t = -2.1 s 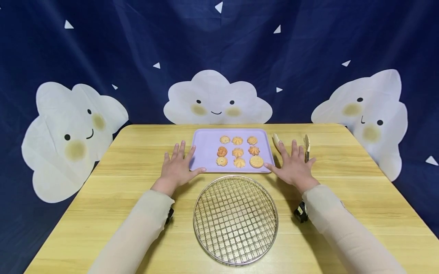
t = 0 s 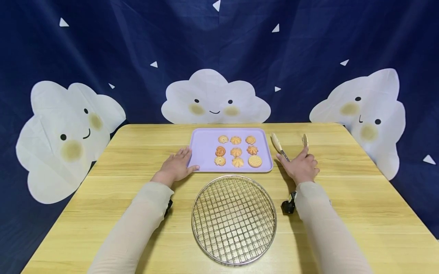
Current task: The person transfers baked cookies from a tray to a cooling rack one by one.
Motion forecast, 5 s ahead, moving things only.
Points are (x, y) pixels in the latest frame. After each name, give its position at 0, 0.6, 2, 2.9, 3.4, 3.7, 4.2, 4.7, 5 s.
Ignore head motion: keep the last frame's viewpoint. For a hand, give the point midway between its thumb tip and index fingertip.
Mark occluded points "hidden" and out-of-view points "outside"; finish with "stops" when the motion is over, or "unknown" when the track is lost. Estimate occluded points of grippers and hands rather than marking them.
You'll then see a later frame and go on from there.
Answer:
metal tongs with cream tips: (294, 157) (294, 157) (286, 148) (285, 152) (287, 153) (289, 153) (291, 156) (288, 159) (287, 160)
right hand: (294, 150) (295, 155) (285, 145) (283, 151) (286, 151) (288, 152) (290, 156) (287, 159) (286, 160)

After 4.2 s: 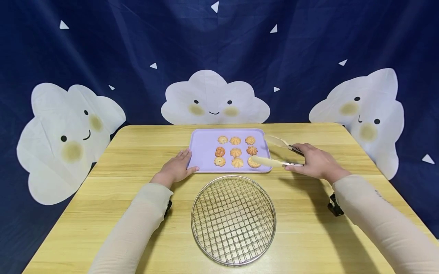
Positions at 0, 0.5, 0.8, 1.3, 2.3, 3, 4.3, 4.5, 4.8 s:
metal tongs with cream tips: (290, 156) (288, 159) (287, 160) (286, 160) (286, 160) (279, 161) (273, 187) (271, 190) (268, 198)
flat round dotted biscuit: (254, 162) (254, 162) (254, 162) (254, 161) (254, 158) (246, 159) (234, 193) (233, 199) (232, 211)
right hand: (289, 156) (287, 159) (285, 160) (283, 161) (285, 161) (280, 164) (270, 190) (269, 194) (268, 201)

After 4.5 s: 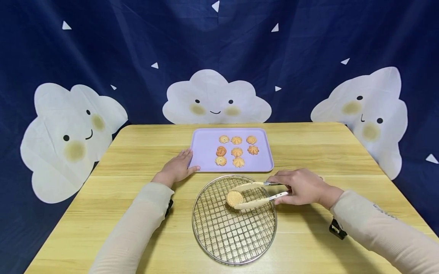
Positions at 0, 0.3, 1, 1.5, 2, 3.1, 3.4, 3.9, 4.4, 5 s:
metal tongs with cream tips: (272, 190) (269, 198) (269, 209) (268, 213) (268, 212) (266, 184) (265, 178) (267, 169) (268, 166) (265, 165)
flat round dotted biscuit: (235, 199) (233, 211) (236, 229) (236, 236) stops
right hand: (270, 193) (269, 201) (269, 211) (268, 215) (268, 213) (264, 186) (264, 179) (266, 169) stops

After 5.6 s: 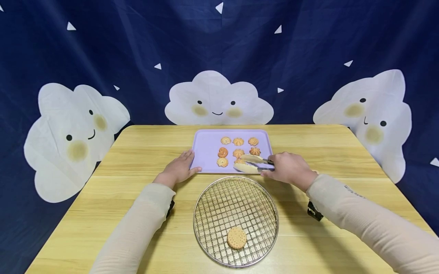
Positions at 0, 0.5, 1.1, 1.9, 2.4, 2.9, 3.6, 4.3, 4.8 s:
metal tongs with cream tips: (265, 166) (265, 165) (263, 163) (255, 182) (250, 196) (248, 206) (247, 215) (246, 217) (243, 203)
ridged star-shaped cookie: (240, 161) (239, 162) (235, 158) (222, 180) (215, 198) (212, 214) (212, 231) (213, 234) (213, 236)
right hand: (266, 171) (266, 169) (264, 165) (256, 184) (252, 198) (248, 208) (247, 217) (247, 217) (243, 204)

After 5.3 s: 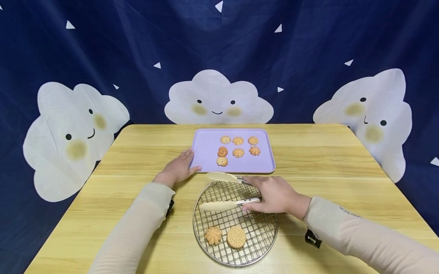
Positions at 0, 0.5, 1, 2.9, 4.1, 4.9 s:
metal tongs with cream tips: (241, 191) (245, 179) (248, 168) (244, 164) (243, 173) (241, 188)
swirled ring cookie: (222, 161) (222, 161) (222, 161) (221, 162) (212, 169) (206, 193)
right hand: (241, 192) (245, 180) (248, 169) (245, 171) (243, 175) (241, 190)

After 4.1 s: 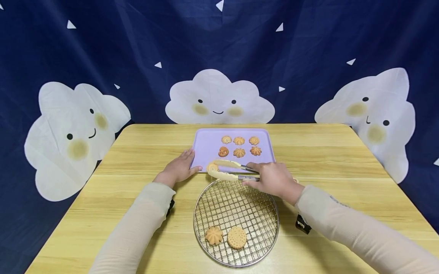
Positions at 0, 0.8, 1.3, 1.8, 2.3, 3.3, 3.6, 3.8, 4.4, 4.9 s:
metal tongs with cream tips: (244, 173) (242, 188) (241, 197) (241, 202) (241, 202) (242, 186) (245, 179) (248, 175) (260, 164) (269, 159)
swirled ring cookie: (213, 169) (207, 193) (206, 205) (208, 214) stops
right hand: (244, 175) (242, 191) (241, 199) (242, 203) (241, 203) (242, 187) (245, 180) (248, 176) (260, 163) (270, 159)

